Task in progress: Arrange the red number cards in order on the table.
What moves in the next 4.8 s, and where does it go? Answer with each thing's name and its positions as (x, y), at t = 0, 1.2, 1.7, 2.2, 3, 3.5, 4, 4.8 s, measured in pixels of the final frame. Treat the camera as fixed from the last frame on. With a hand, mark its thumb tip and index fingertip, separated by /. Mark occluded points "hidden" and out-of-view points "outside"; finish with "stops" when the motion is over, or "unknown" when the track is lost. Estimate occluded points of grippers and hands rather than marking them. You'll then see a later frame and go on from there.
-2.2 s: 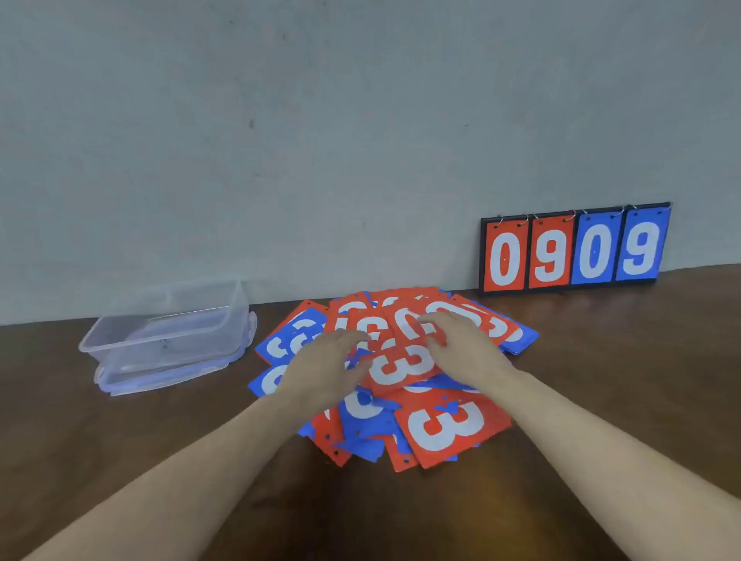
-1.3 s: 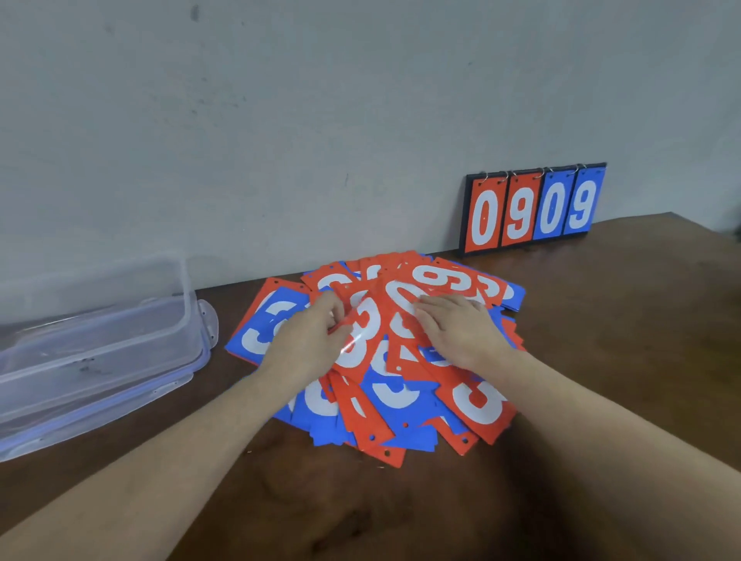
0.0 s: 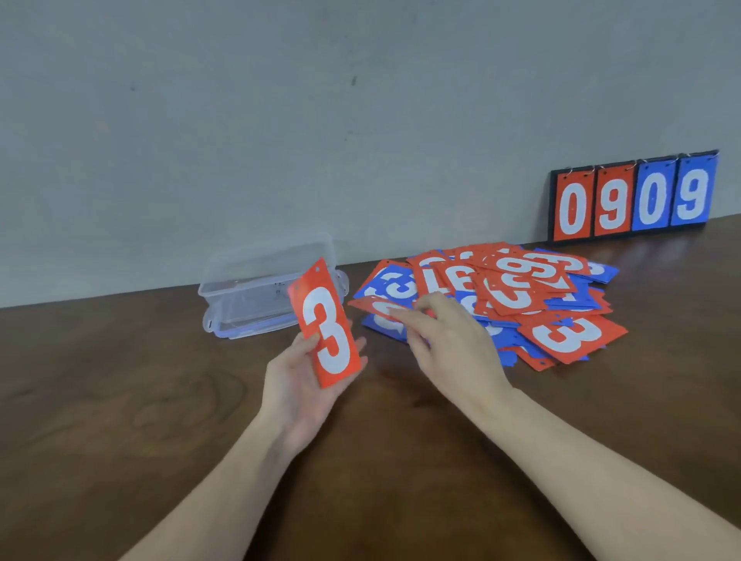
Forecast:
red number 3 card: (324, 324) (276, 380) (277, 407) (239, 437) (309, 424) (308, 405) stops
red number 0 card: (382, 308) (197, 424) (194, 430) (124, 422) (110, 415) stops
red number 0 card: hidden hidden hidden hidden hidden (513, 297) (513, 297) (528, 316)
left hand: (326, 336)/(334, 321) (168, 395)/(155, 365) (186, 407)/(191, 391) (98, 453)/(128, 421) (93, 450)/(115, 420) (249, 394)/(264, 365) (449, 320)/(450, 311) (480, 324)/(471, 310)
right hand: (411, 331)/(395, 311) (295, 386)/(302, 349) (275, 408)/(279, 397) (217, 464)/(221, 425) (292, 459)/(278, 421) (329, 398)/(316, 364) (523, 322)/(514, 303) (518, 335)/(522, 311)

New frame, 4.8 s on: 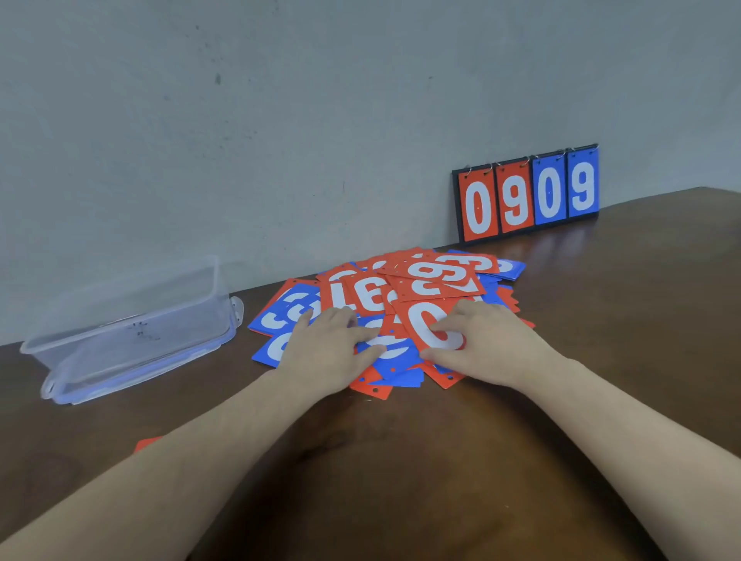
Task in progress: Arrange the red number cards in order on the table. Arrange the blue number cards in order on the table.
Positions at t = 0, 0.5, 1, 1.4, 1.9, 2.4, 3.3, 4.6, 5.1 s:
blue number 5 card: (390, 347) (359, 358) (338, 378) (311, 373) (92, 407) outside outside (441, 509) (484, 530)
red number 0 card: (431, 325) (435, 361) (424, 363) (408, 360) (254, 396) outside hidden outside outside
left hand: (382, 341)/(376, 325) (370, 376)/(357, 348) (361, 402)/(331, 350) (297, 386)/(299, 339) (50, 430)/(46, 389) outside outside (410, 519)/(408, 468) outside/(492, 541)
right hand: (422, 349)/(428, 320) (425, 376)/(414, 326) (411, 388)/(406, 321) (403, 376)/(390, 323) (270, 393)/(295, 298) outside outside (459, 393)/(451, 388) (466, 396)/(457, 399)

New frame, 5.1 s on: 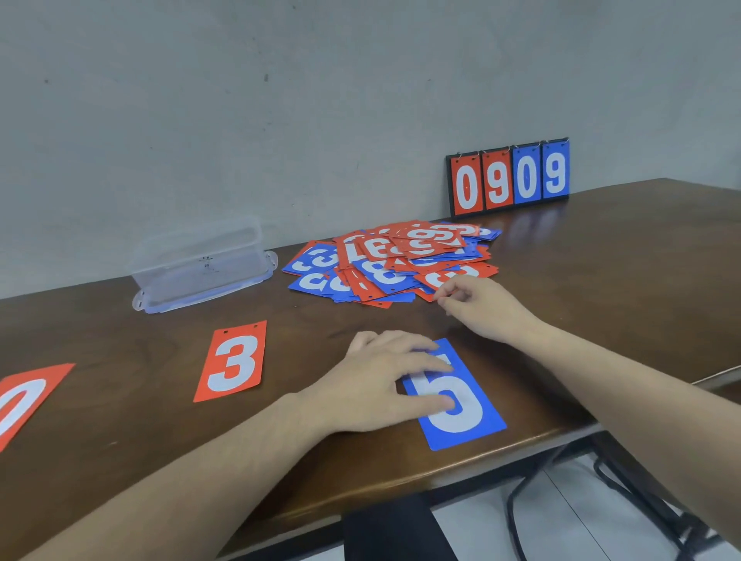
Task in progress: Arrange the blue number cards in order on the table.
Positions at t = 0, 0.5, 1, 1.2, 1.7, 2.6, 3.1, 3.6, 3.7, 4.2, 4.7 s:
red number 6 card: (377, 246) (377, 246) (377, 246) (376, 245) (361, 271) (348, 263) (322, 260) (301, 261) (285, 260) (193, 303) (98, 319)
red number 2 card: hidden hidden (411, 245) (414, 249) (402, 274) (405, 278) (407, 275) (385, 267) (378, 267) (329, 278) (201, 325)
left hand: (446, 394)/(449, 362) (365, 289)/(365, 277) (390, 256)/(388, 246) (384, 255)/(384, 246) (372, 274)/(368, 275) (352, 272)/(345, 245) (325, 280)/(315, 244) (297, 278)/(267, 244) (281, 280)/(264, 250) (182, 314)/(176, 298) (85, 334)/(83, 313)
right hand: (441, 296)/(435, 299) (428, 271)/(423, 266) (415, 247)/(420, 232) (416, 253)/(415, 254) (405, 272)/(402, 263) (406, 282)/(410, 256) (416, 253)/(414, 232) (396, 261)/(399, 252) (388, 259)/(392, 256) (334, 280)/(324, 270) (214, 327)/(214, 278)

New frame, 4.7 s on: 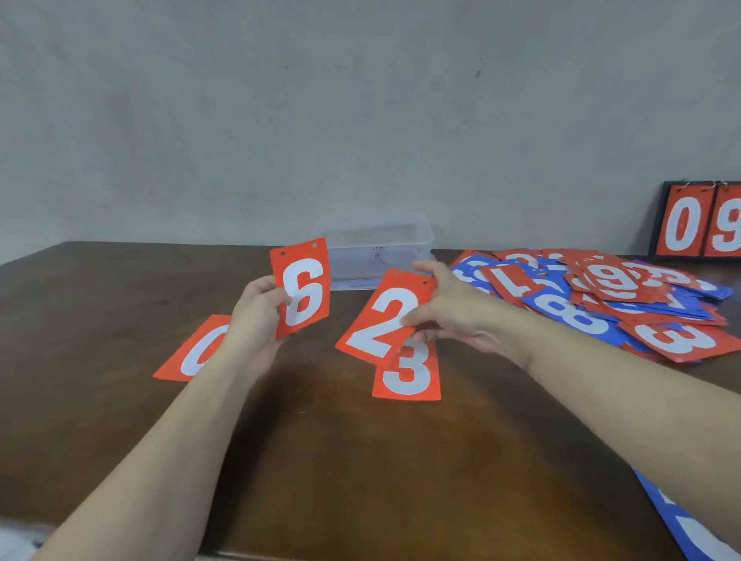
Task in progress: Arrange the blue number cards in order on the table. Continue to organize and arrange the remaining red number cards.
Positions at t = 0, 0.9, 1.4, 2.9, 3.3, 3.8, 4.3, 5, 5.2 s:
red number 6 card: (301, 288) (333, 314) (554, 357) outside outside stops
red number 2 card: (386, 318) (333, 355) stops
red number 1 card: (513, 282) (513, 282) (513, 282) (513, 282) (513, 282) (518, 283) (503, 286) (496, 290) (493, 296)
red number 9 card: (610, 278) (610, 278) (610, 278) (610, 278) (610, 278) (610, 278) (609, 277) (599, 271) (594, 265)
left hand: (292, 299)/(290, 279) (323, 311)/(294, 267) (518, 323)/(506, 300) (678, 358)/(686, 341) (623, 319)/(628, 312) (550, 292)/(535, 268) (524, 288)/(506, 268) (515, 289)/(500, 275) (517, 294)/(493, 294)
right hand: (402, 325)/(406, 274) (406, 298)/(403, 284) (632, 326)/(622, 319) outside outside/(740, 346) (651, 305)/(636, 287) (605, 278)/(619, 261) (613, 283)/(605, 281) (629, 277)/(615, 274)

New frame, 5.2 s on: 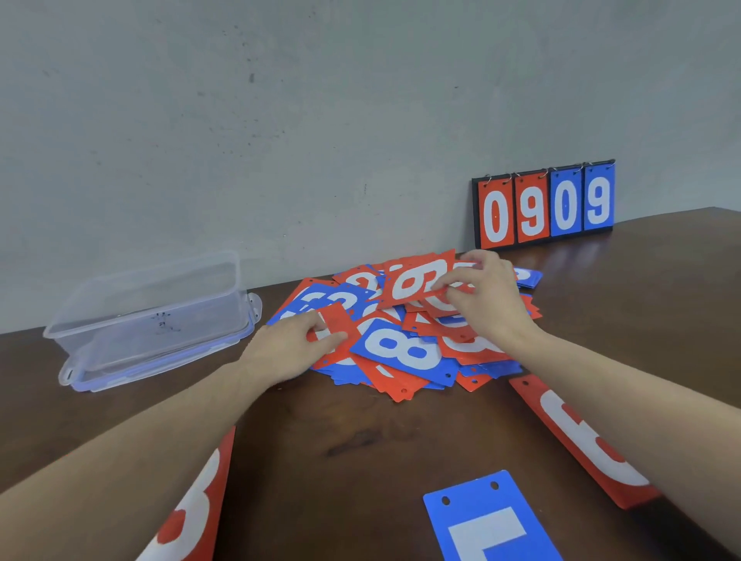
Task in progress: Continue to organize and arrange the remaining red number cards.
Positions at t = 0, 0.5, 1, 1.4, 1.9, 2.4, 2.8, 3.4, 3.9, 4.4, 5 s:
red number 1 card: (326, 335) (308, 345) (282, 322) (261, 331) (163, 386) outside outside outside outside outside hidden
red number 9 card: (418, 280) (388, 291) (364, 320) (341, 367) (292, 406) (170, 454) (150, 464) (109, 490) (258, 421) (453, 359) (646, 355)
left hand: (343, 333)/(323, 336) (325, 352)/(319, 317) (276, 349)/(260, 276) (240, 334)/(240, 330) (104, 407)/(96, 392) outside outside outside (46, 478)/(92, 432) (412, 386)/(410, 350) (601, 321)/(583, 291)
right hand: (447, 289)/(433, 290) (429, 289)/(414, 294) (396, 321)/(406, 295) (375, 338)/(375, 324) (310, 359)/(311, 339) (177, 401)/(165, 389) (147, 408)/(140, 392) (100, 429)/(94, 410) (255, 370)/(249, 354) (505, 351)/(512, 351) (677, 334)/(665, 317)

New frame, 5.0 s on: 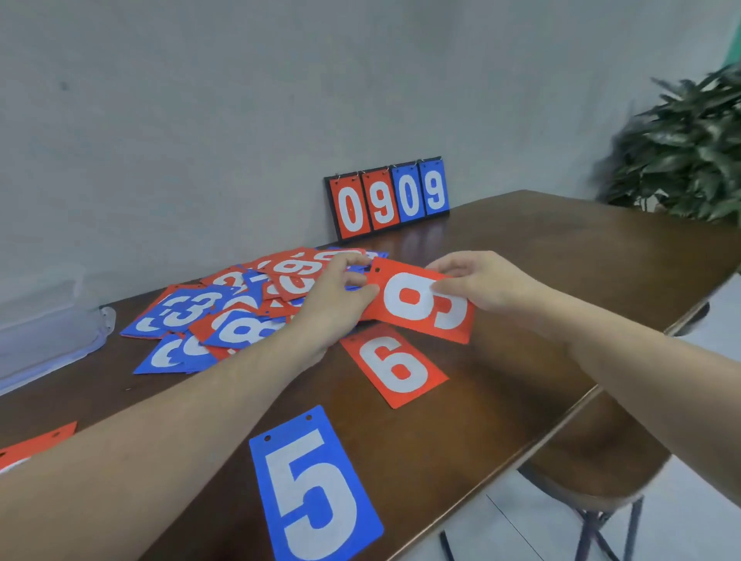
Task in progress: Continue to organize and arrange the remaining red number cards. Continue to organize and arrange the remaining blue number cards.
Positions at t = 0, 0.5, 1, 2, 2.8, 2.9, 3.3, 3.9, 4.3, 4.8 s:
red number 9 card: (421, 301) (519, 294) (522, 278) (472, 282) stops
blue number 8 card: (247, 332) (247, 332) (247, 332) (247, 332) (220, 343) (215, 345) (221, 347) (217, 343) (174, 321) (70, 376)
red number 0 card: hidden hidden hidden (285, 283) (266, 306) (271, 307) (267, 310) (272, 306) (254, 308) (249, 330)
left hand: (379, 279)/(369, 259) (433, 342)/(440, 325) (424, 349)/(423, 331) (238, 331)/(240, 317) (220, 355)/(219, 327) (216, 357)/(214, 329) (219, 359)/(218, 331) (220, 357)/(213, 315) (196, 343)/(162, 311) (77, 350)/(68, 347)
right hand: (429, 281)/(427, 271) (537, 286)/(526, 281) (528, 292)/(511, 287) (312, 304)/(302, 298) (277, 319)/(284, 315) (276, 323)/(279, 300) (291, 312)/(288, 313) (312, 290)/(292, 290) (279, 290)/(278, 290) (269, 304)/(267, 295)

